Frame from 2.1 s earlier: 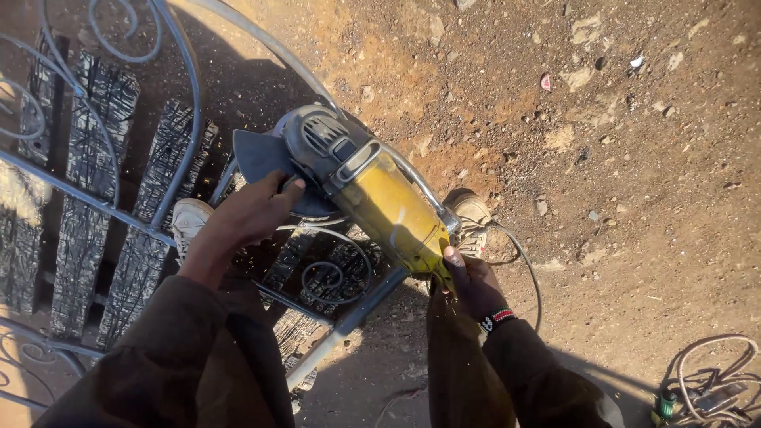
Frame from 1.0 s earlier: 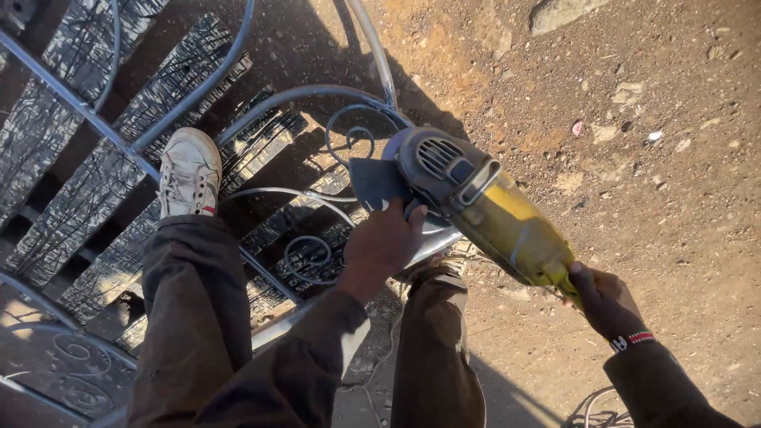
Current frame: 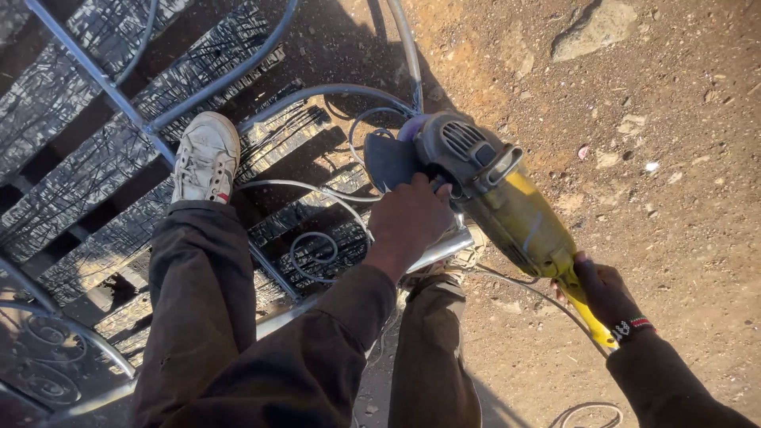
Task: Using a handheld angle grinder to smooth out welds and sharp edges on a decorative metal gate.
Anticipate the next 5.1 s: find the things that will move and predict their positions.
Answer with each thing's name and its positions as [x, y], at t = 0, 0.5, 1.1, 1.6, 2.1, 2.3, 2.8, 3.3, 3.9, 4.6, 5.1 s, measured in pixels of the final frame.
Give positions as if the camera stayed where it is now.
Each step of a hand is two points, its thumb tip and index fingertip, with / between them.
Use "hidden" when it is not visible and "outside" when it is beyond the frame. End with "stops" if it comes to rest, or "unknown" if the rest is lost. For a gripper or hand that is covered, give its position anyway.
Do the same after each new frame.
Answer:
yellow angle grinder: [504, 207] [546, 183] [520, 234] [464, 189] [417, 171] [388, 156] [408, 150] [409, 271] [387, 244] [392, 244] [383, 247]
left hand: [446, 180]/[422, 187] [492, 151]/[481, 159] [468, 215]/[441, 216] [395, 181]/[372, 178] [345, 176]/[334, 169] [311, 161]/[298, 159] [332, 166]/[318, 162] [356, 287]/[344, 283] [334, 270]/[325, 266] [343, 271]/[337, 273] [323, 265]/[320, 273]
right hand: [576, 249]/[555, 279] [619, 210]/[586, 256] [582, 288]/[559, 314] [529, 244]/[519, 265] [488, 224]/[481, 248] [460, 209]/[455, 233] [489, 196]/[494, 234] [492, 301]/[492, 305] [478, 265]/[485, 264] [487, 264]/[496, 261] [462, 268]/[478, 283]

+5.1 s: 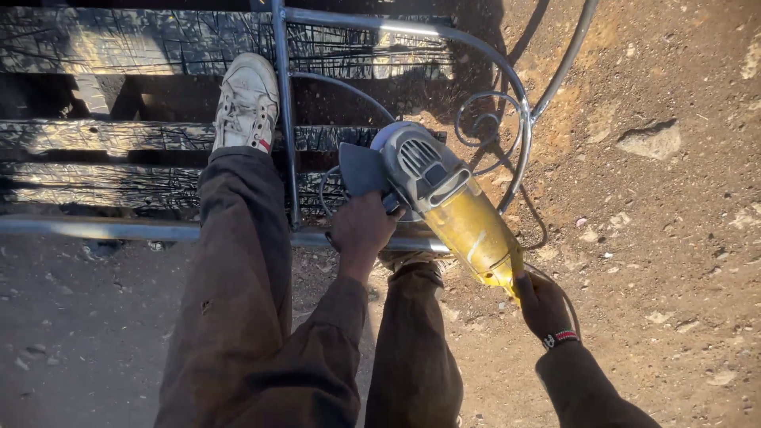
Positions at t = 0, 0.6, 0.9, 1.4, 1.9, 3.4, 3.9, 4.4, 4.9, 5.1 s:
yellow angle grinder: [457, 214] [467, 218] [485, 195] [470, 225] [458, 205] [456, 269] [425, 230] outside outside outside
left hand: [398, 203]/[383, 208] [431, 180]/[418, 181] [460, 134]/[451, 136] [398, 219]/[390, 221] [404, 212]/[388, 214] [387, 226]/[376, 232] [344, 121]/[325, 98] outside outside outside
right hand: [516, 263]/[507, 280] [525, 273]/[488, 302] [544, 237]/[504, 285] [531, 281]/[516, 305] [547, 268]/[542, 273] unknown

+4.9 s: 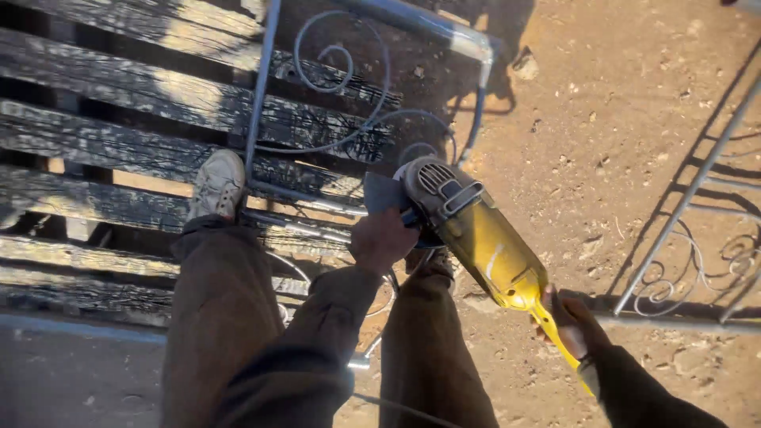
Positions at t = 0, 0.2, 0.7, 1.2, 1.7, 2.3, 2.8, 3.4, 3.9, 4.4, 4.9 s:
yellow angle grinder: [473, 231] [491, 270] [497, 275] [496, 268] [496, 267] [508, 265] [518, 245] [504, 269] [497, 257] [499, 249] [502, 243]
left hand: [410, 234]/[395, 229] [447, 246]/[430, 253] [457, 258]/[443, 264] [450, 251]/[437, 254] [459, 247]/[445, 248] [477, 241]/[463, 239] [499, 216]/[496, 216] [456, 264]/[439, 266] [451, 269]/[445, 273] [460, 262]/[456, 265] [465, 261]/[461, 261]
right hand: [543, 294]/[523, 319] [538, 320]/[519, 345] [543, 328]/[533, 348] [540, 307]/[522, 325] [536, 310]/[515, 332] [544, 300]/[515, 317] [557, 272]/[524, 294] [556, 315]/[550, 335] [566, 306]/[573, 297] [568, 289]/[583, 274] [575, 288]/[590, 276]

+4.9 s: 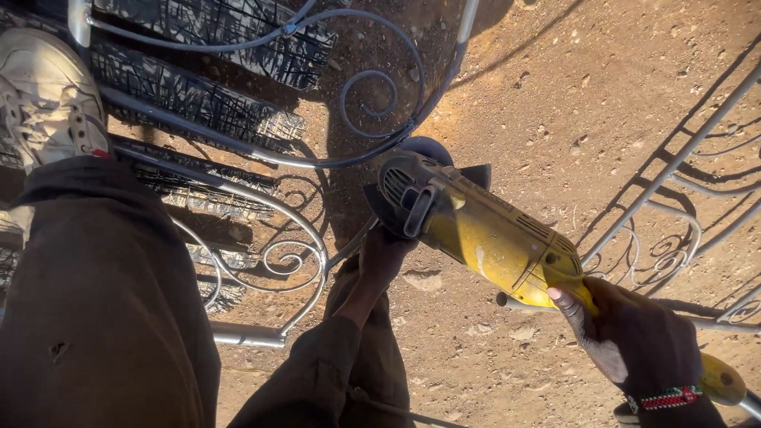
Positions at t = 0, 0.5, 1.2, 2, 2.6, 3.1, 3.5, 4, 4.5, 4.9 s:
yellow angle grinder: [471, 226] [491, 228] [443, 234] [425, 206] [339, 219] [346, 191] [349, 182] [357, 190] [357, 212] [375, 186]
left hand: [419, 242]/[413, 240] [426, 235]/[414, 239] [385, 233]/[372, 236] [414, 116]/[397, 121] [383, 142]/[373, 159] [401, 109]/[390, 126] [381, 106]/[370, 101] [341, 118]/[332, 104] [338, 146]/[322, 139] [372, 114]/[362, 102]
right hand: [559, 302]/[577, 285] [575, 298]/[575, 283] [492, 286]/[481, 304] [441, 299]/[393, 314] [212, 281]/[132, 274] [242, 305]/[190, 302] [227, 342]/[178, 344] [333, 278]/[300, 279] [346, 303]/[320, 297] [351, 272]/[307, 272]

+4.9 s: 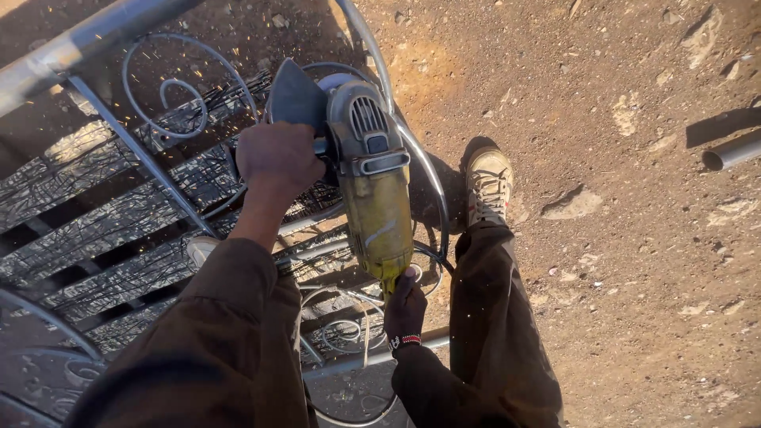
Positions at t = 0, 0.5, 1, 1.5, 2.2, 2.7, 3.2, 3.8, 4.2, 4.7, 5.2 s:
yellow angle grinder: [373, 194] [385, 228] [350, 192] [287, 218] [312, 228] [320, 221] [327, 220] [316, 214] [328, 219] [319, 233] [282, 240]
left hand: [311, 158]/[305, 153] [325, 196]/[318, 190] [267, 184]/[263, 180] [205, 238]/[205, 232] [245, 228]/[240, 243] [253, 242]/[252, 238] [264, 236]/[263, 236] [255, 229]/[253, 233] [252, 236]/[252, 231] [246, 214]/[241, 214] [221, 186]/[228, 204]
right hand: [412, 269]/[387, 285] [424, 297]/[397, 315] [413, 253]/[403, 259] [366, 252]/[372, 270] [385, 266]/[389, 276] [397, 256]/[397, 259] [405, 250]/[408, 260] [392, 243]/[397, 253] [406, 249]/[405, 260] [357, 306]/[367, 306] [331, 308]/[305, 312]

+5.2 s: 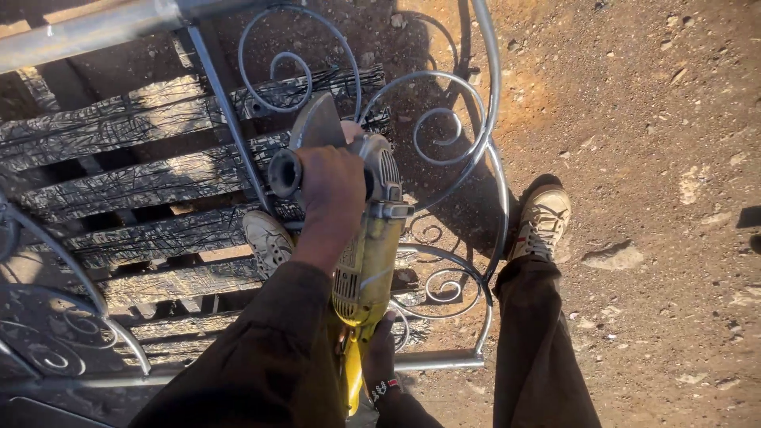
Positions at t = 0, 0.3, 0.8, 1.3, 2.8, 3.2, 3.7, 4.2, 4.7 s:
yellow angle grinder: [369, 238] [352, 253] [392, 203] [432, 158] [558, 87] [539, 87] [545, 53] [573, 26] [589, 27]
left hand: [339, 174]/[340, 193] [302, 202]/[301, 219] [316, 191]/[315, 189] [347, 159]/[343, 164] [471, 83]/[470, 101] [458, 90]/[451, 78] [443, 61]/[434, 84] [470, 48]/[464, 53] [487, 27]/[473, 55]
right hand: [395, 314]/[360, 312] [398, 321]/[359, 347] [446, 273]/[442, 285] [527, 207]/[522, 259] [641, 159]/[642, 200] [625, 146]/[610, 167] [642, 112]/[626, 137] [683, 84]/[669, 99] [726, 68]/[711, 101]

